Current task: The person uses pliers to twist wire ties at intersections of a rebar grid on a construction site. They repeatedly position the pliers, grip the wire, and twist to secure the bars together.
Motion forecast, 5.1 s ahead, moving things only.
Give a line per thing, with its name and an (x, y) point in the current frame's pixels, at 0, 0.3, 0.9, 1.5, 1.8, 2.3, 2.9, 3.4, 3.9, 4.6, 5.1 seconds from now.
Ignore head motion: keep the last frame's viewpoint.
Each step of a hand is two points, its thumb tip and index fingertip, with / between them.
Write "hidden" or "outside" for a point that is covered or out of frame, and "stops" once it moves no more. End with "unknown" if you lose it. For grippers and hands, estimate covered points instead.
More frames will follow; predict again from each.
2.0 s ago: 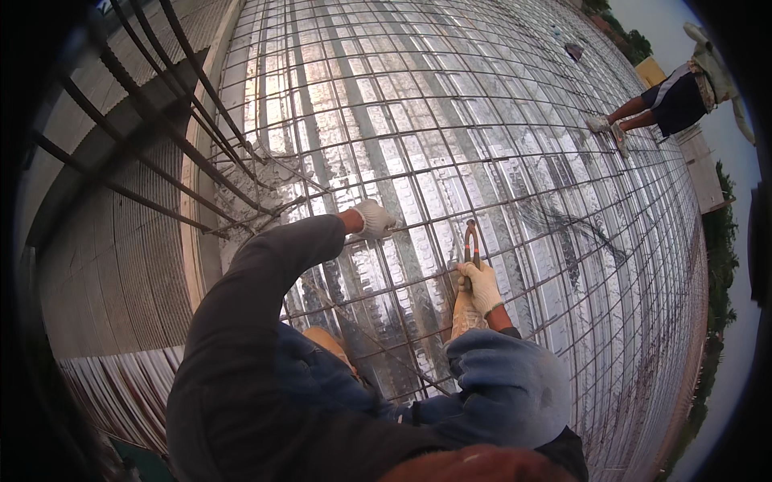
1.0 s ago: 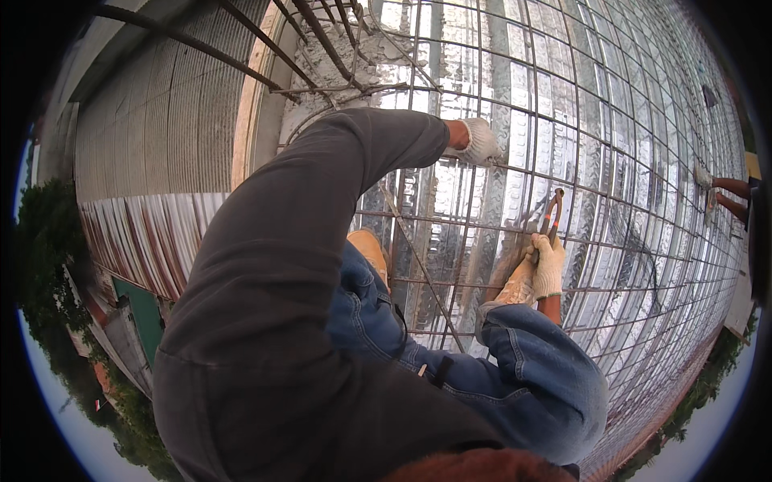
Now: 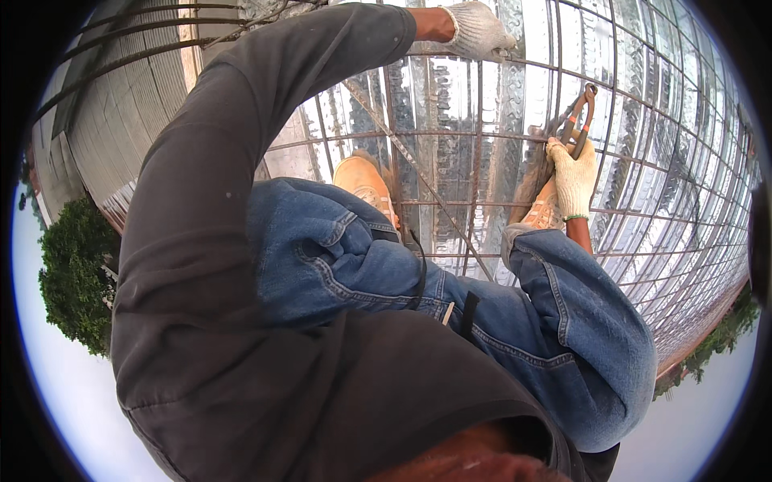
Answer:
pliers with orange and black handles: (578, 122) (584, 128) (633, 258) (518, 329) (479, 336) (476, 333) (484, 337) stops
short piece of thin tie wire: hidden hidden hidden hidden hidden hidden (464, 274) (445, 282) (452, 272) (464, 279) (507, 293)
left hand: (502, 55)/(499, 42) (508, 59)/(511, 46) (495, 68)/(490, 55) outside outside (492, 134)/(479, 126) (450, 272)/(441, 264) (440, 286)/(430, 283) (461, 263)/(442, 252) (448, 274)/(449, 261) (506, 283)/(510, 280)
right hand: (550, 142)/(569, 135) (558, 150)/(568, 144) (590, 286)/(610, 252) (502, 318)/(509, 325) (470, 324)/(471, 330) (469, 321)/(472, 325) (463, 298)/(486, 284) (445, 297)/(451, 283) (452, 289)/(463, 280) (469, 309)/(466, 287) (497, 312)/(506, 297)

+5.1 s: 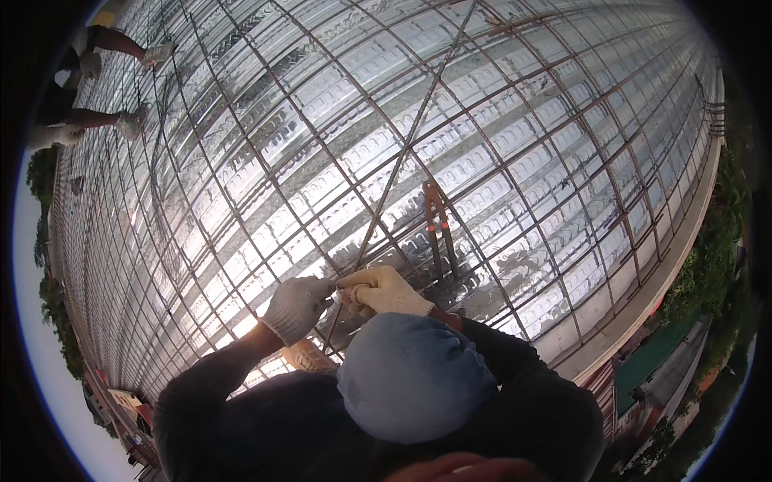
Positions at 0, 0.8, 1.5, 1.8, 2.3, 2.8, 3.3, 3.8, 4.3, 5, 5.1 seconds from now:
long loose rebar rod: (407, 147) (407, 147) (407, 147) (407, 147) (407, 147) (407, 147) (407, 147) (347, 263) (350, 262) (353, 240) (350, 244)
short piece of thin tie wire: (337, 288) (340, 298) (343, 288) (340, 292) (351, 287) (369, 278) (397, 275) (398, 276) (400, 286) (407, 272) (410, 273)
left hand: (327, 302)/(328, 290) (329, 320)/(331, 302) (334, 302)/(343, 299) (326, 307)/(337, 301) (339, 295)/(335, 289) (314, 298)/(309, 284) (313, 323)/(311, 312) (349, 323)/(337, 312) (341, 333)/(334, 321) (345, 324)/(337, 323) (342, 319)/(336, 318)
right hand: (355, 292)/(342, 284) (356, 307)/(346, 297) (359, 298)/(350, 286) (353, 301)/(348, 293) (366, 297)/(359, 290) (390, 285)/(386, 274) (407, 277)/(407, 268) (404, 280)/(404, 271) (409, 288)/(402, 277) (414, 272)/(408, 262) (418, 272)/(412, 264)

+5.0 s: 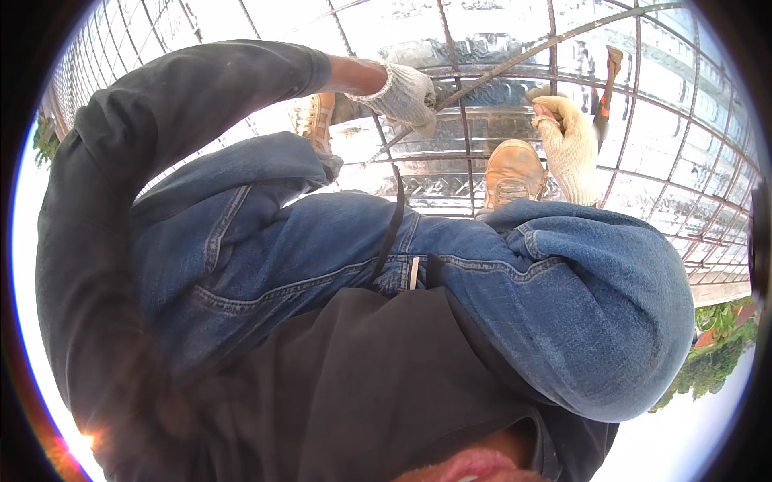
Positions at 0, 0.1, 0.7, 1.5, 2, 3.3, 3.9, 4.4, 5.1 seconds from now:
long loose rebar rod: (531, 52) (525, 55) (493, 78) stops
short piece of thin tie wire: (531, 110) (533, 113) (550, 116) (504, 169) (512, 116) (470, 88) (468, 84) (465, 77) (465, 93)
left hand: (423, 131)/(406, 122) (424, 125)/(409, 117) (441, 47)/(465, 27) (435, 32)/(443, 15) (418, 31)/(428, 12) (406, 82)/(424, 72) (410, 89)/(422, 77) (409, 83)/(418, 71) (441, 90)/(445, 80)
right hand: (540, 116)/(537, 100) (544, 121)/(541, 105) (552, 133)/(550, 128) (504, 185)/(515, 175) (520, 135)/(522, 119) (479, 107)/(479, 102) (475, 101)/(483, 95) (483, 91)/(486, 88) (473, 101)/(470, 97)

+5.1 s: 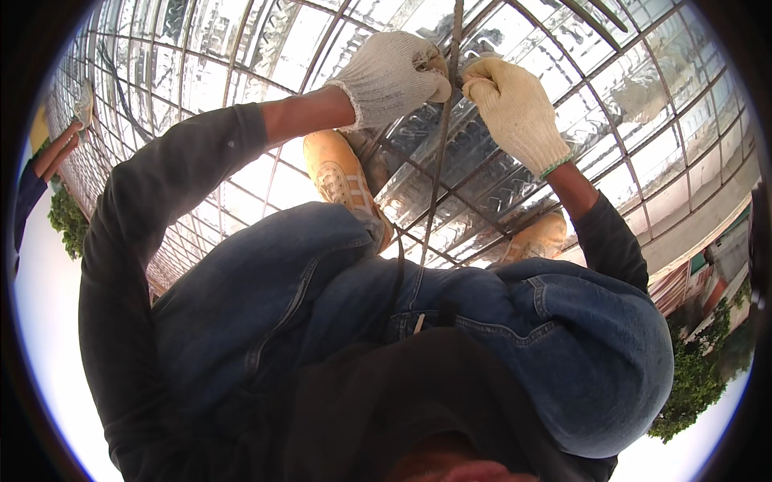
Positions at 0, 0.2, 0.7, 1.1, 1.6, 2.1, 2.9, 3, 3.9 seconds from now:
pliers with orange and black handles: (591, 10) (591, 10) (591, 10) (591, 10) (591, 10) (591, 10) (591, 10) (591, 10) outside
left hand: (435, 92)/(434, 83) (444, 77)/(447, 69) (451, 77)/(449, 71) (438, 97)/(435, 62) (440, 130)/(437, 62) (445, 149)/(459, 71) (433, 80)/(421, 49) (426, 63)/(408, 31) (463, 112)/(446, 70)
right hand: (471, 80)/(470, 81) (461, 91)/(461, 90) (455, 111)/(457, 90) (465, 101)/(466, 98) (463, 103)/(469, 102) (467, 89)/(471, 85) (465, 96)/(473, 89) (457, 96)/(468, 84) (584, 18)/outside

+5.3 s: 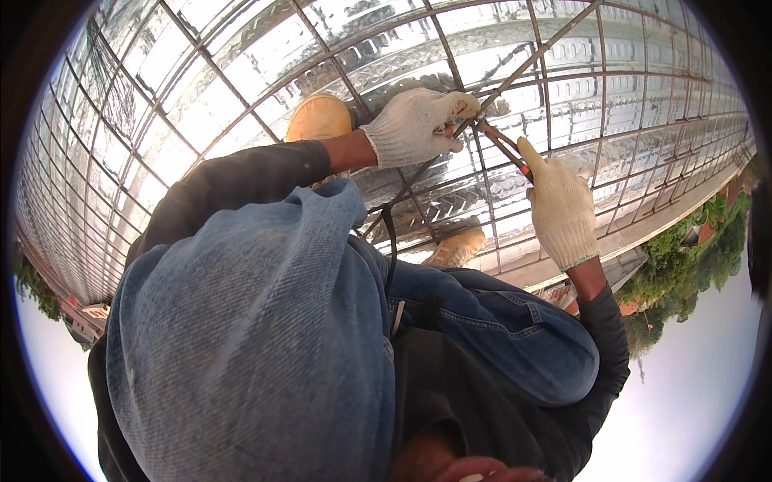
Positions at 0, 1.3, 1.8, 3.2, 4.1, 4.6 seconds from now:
pliers with orange and black handles: (519, 160) (509, 172) (521, 185) (515, 174) (514, 197) (505, 164)
left hand: (458, 146)/(472, 108) (453, 141)/(467, 109) (480, 183)/(522, 171) (526, 183)/(535, 171) (510, 182)/(513, 175) (484, 156)/(528, 132)
right hand: (537, 184)/(528, 146) (510, 196)/(505, 199) (521, 185)/(516, 200) (520, 201)/(518, 211) (511, 209)/(500, 222) (502, 188)/(506, 195)

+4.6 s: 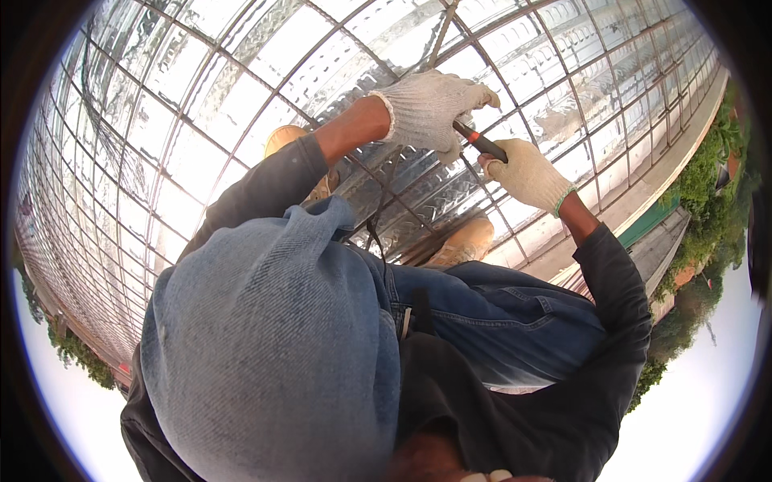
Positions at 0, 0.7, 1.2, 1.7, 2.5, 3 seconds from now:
pliers with orange and black handles: (475, 139) (480, 186) (491, 153) (481, 108) (465, 68) (536, 66)
left hand: (450, 137)/(485, 98) (409, 112)/(418, 96) (408, 122)/(422, 100) (410, 123)/(421, 102) (408, 121)/(418, 101) (424, 131)/(429, 106)
right hand: (485, 165)/(495, 172) (496, 225)/(480, 192) (505, 195)/(496, 147) (491, 146)/(486, 101) (478, 98)/(470, 67) (530, 94)/(521, 81)

